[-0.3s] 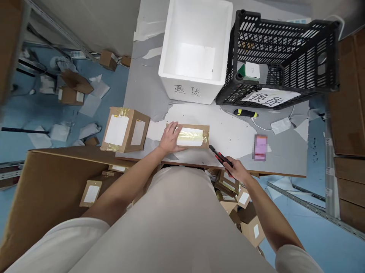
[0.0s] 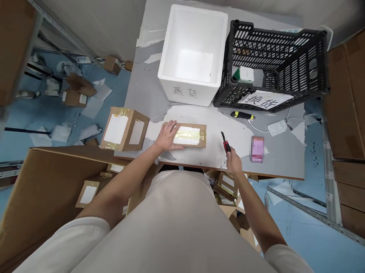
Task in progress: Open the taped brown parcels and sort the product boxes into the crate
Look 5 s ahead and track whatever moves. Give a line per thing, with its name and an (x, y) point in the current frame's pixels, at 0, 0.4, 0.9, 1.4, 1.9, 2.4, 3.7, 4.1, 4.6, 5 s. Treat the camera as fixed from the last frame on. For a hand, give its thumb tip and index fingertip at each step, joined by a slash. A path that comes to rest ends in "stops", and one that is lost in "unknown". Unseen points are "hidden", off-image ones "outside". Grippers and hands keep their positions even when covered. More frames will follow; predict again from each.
red and black utility knife: (226, 146) (217, 145) (204, 157) stops
green and white product box: hidden hidden (172, 142) (172, 142) (172, 142) (172, 142) (172, 142) (178, 138) stops
crumpled white packing paper: hidden hidden hidden hidden (177, 133) (175, 132) (172, 136) (173, 141) (173, 141) (173, 136)
left hand: (184, 148)/(180, 125) (182, 148)/(184, 141) (180, 150)/(185, 145) (176, 148)/(177, 132) (168, 142)/(171, 128) (179, 143)/(177, 145) (171, 141)/(171, 129) (168, 140)/(170, 142) (165, 139)/(168, 142) (177, 145)/(177, 135)
right hand: (227, 152)/(227, 147) (216, 147)/(223, 138) (195, 134)/(191, 129) (191, 134)/(186, 127) (195, 154)/(190, 149) (191, 141)/(192, 145) (171, 139)/(170, 132) (198, 137)/(195, 131) (197, 142)/(196, 129) (192, 144)/(190, 133)

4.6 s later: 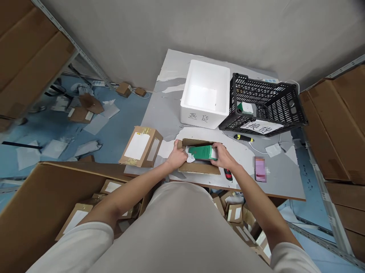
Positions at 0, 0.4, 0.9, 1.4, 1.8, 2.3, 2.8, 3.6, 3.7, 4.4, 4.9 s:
taped brown parcel with white labels: (200, 157) (200, 154) (201, 148) (204, 134) stops
green and white product box: (202, 153) (206, 153) (212, 147) (229, 150) (206, 161) (204, 167) stops
crumpled white packing paper: (190, 158) (194, 153) (203, 139) stops
left hand: (183, 156)/(184, 159) (195, 162)/(193, 152) (188, 153)/(191, 153) (201, 158)/(192, 135) (204, 162)/(198, 144) (203, 174)/(202, 153) (202, 174)/(201, 159) (193, 175)/(197, 153) (196, 178)/(200, 154) (203, 176)/(203, 155) (205, 174)/(202, 158)
right hand: (212, 160)/(211, 148) (208, 161)/(205, 151) (215, 153)/(213, 143) (240, 165)/(252, 158) (213, 176)/(214, 167) (202, 173)/(201, 163) (202, 170)/(199, 159) (202, 174)/(200, 162) (202, 175)/(201, 164) (204, 166)/(200, 162) (206, 168)/(201, 162)

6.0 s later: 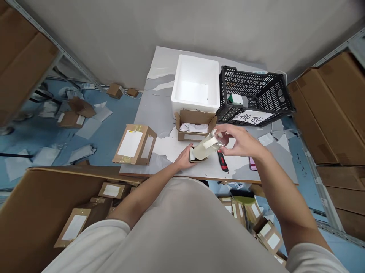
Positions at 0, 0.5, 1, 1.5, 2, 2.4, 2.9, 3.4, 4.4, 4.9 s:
green and white product box: (197, 155) (201, 165) (201, 165) (201, 165) (201, 165) (201, 165) (201, 165) (196, 157) (192, 154) (198, 157)
cream bottle with silver lid: (208, 146) (207, 127) (204, 129) (207, 128) (207, 129) (208, 133) (207, 135) (215, 142) (194, 155) (196, 155)
left hand: (198, 165)/(193, 143) (202, 152)/(191, 135) (193, 148)/(195, 139) (187, 144)/(204, 146) (204, 155)/(193, 139) (188, 146)/(200, 145) (185, 144)/(204, 152) (194, 173)/(187, 143) (198, 165)/(192, 146) (193, 163)/(196, 147)
right hand: (223, 148)/(215, 137) (220, 110)/(221, 102) (216, 109)/(215, 105) (223, 107)/(219, 100) (223, 110)/(221, 103) (220, 112)/(216, 105) (224, 117)/(218, 108) (223, 147)/(229, 127) (192, 160)/(197, 152) (207, 155)/(204, 143)

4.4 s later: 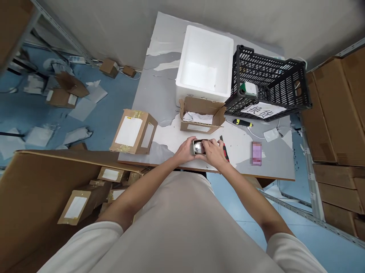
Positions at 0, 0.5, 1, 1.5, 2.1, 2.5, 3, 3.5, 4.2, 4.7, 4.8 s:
taped brown parcel with white labels: (201, 117) (201, 117) (201, 117) (201, 117) (201, 117) (201, 117) (201, 117) (201, 117) (196, 130) (196, 140) (205, 146)
green and white product box: (198, 148) (203, 151) (204, 150) (202, 148) (201, 148) (266, 116) (266, 89) (260, 90) stops
left hand: (202, 158)/(197, 138) (196, 156)/(201, 140) (197, 155)/(204, 141) (202, 160)/(196, 133) (196, 159)/(198, 142) (190, 126)/(192, 123) (188, 130)/(191, 130) (186, 128)/(186, 118) (187, 144)/(180, 132) (191, 153)/(186, 137) (200, 157)/(197, 138)
right hand: (196, 153)/(202, 145) (213, 149)/(211, 137) (207, 161)/(205, 146) (204, 145)/(198, 138) (203, 156)/(202, 147) (275, 124)/(292, 113) (260, 92)/(270, 90) (258, 97)/(263, 93) (215, 141)/(219, 131) (213, 160)/(222, 148) (222, 169)/(235, 159)

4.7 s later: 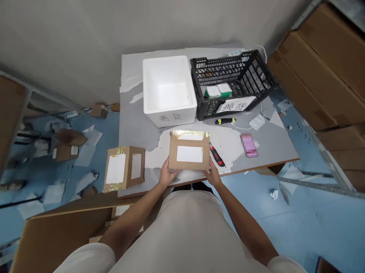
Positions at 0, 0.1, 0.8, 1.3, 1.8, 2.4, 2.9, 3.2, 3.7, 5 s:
taped brown parcel with white labels: (189, 151) (200, 153) (247, 205) (229, 188) stops
taped brown parcel with white labels: (124, 168) (124, 168) (124, 168) (124, 168) (124, 168) (128, 169) (182, 158) (186, 157) (186, 156) (186, 160)
left hand: (180, 169)/(171, 155) (189, 170)/(180, 153) (261, 208)/(268, 200) (216, 175)/(214, 164) (126, 190)/(114, 194) (120, 184)/(109, 183) (162, 156)/(160, 150) (167, 157)/(167, 152) (173, 168)/(172, 161) (170, 169)/(166, 160)
right hand: (202, 169)/(208, 154) (212, 176)/(223, 161) (269, 245)/(277, 247) (250, 204)/(249, 194) (169, 165)/(165, 156) (137, 156)/(137, 148) (200, 168)/(202, 162) (205, 170)/(206, 163) (201, 167)/(202, 159) (202, 164)/(203, 153)

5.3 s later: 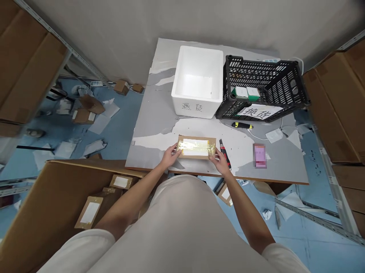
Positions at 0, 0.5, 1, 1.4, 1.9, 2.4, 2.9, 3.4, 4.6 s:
red and black utility knife: (225, 154) (225, 154) (225, 154) (225, 154) (224, 153) (229, 145) (198, 148) (200, 146) (224, 160)
left hand: (181, 151)/(178, 143) (181, 155)/(180, 151) (175, 151)/(178, 151) (180, 163)/(179, 157) (182, 153)/(178, 146) (185, 159)/(191, 154) (184, 158)/(191, 154) (183, 157)/(190, 154) (195, 159)/(195, 135)
right hand: (210, 157)/(214, 147) (210, 157)/(211, 150) (212, 156)/(210, 151) (208, 164)/(210, 152) (217, 151)/(215, 147) (228, 152)/(231, 142) (204, 150)/(188, 145) (205, 150)/(190, 145) (226, 164)/(226, 155)

